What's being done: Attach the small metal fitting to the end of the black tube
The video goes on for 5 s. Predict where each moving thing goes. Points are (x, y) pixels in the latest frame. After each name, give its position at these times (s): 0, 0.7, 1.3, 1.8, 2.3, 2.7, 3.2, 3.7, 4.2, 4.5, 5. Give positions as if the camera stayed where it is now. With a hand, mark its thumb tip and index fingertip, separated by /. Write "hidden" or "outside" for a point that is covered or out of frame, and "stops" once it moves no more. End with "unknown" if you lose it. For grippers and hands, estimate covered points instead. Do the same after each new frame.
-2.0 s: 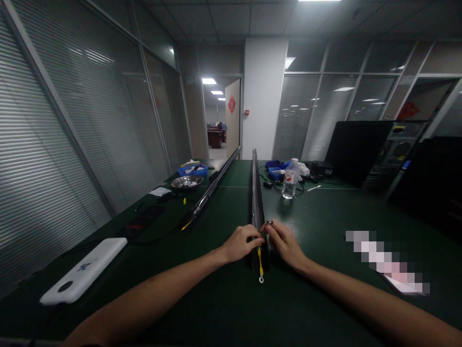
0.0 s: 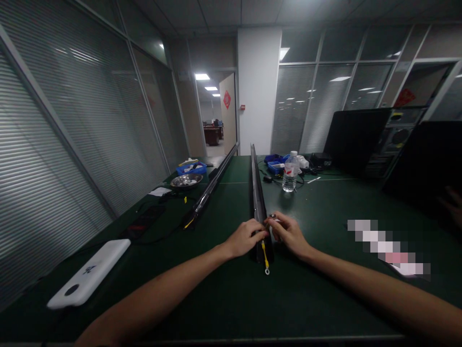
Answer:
left hand: (267, 234)/(268, 238) (268, 233)/(267, 239) (265, 231)/(270, 227) (265, 230)/(268, 232) (265, 230)/(272, 229) (265, 230)/(270, 233) stops

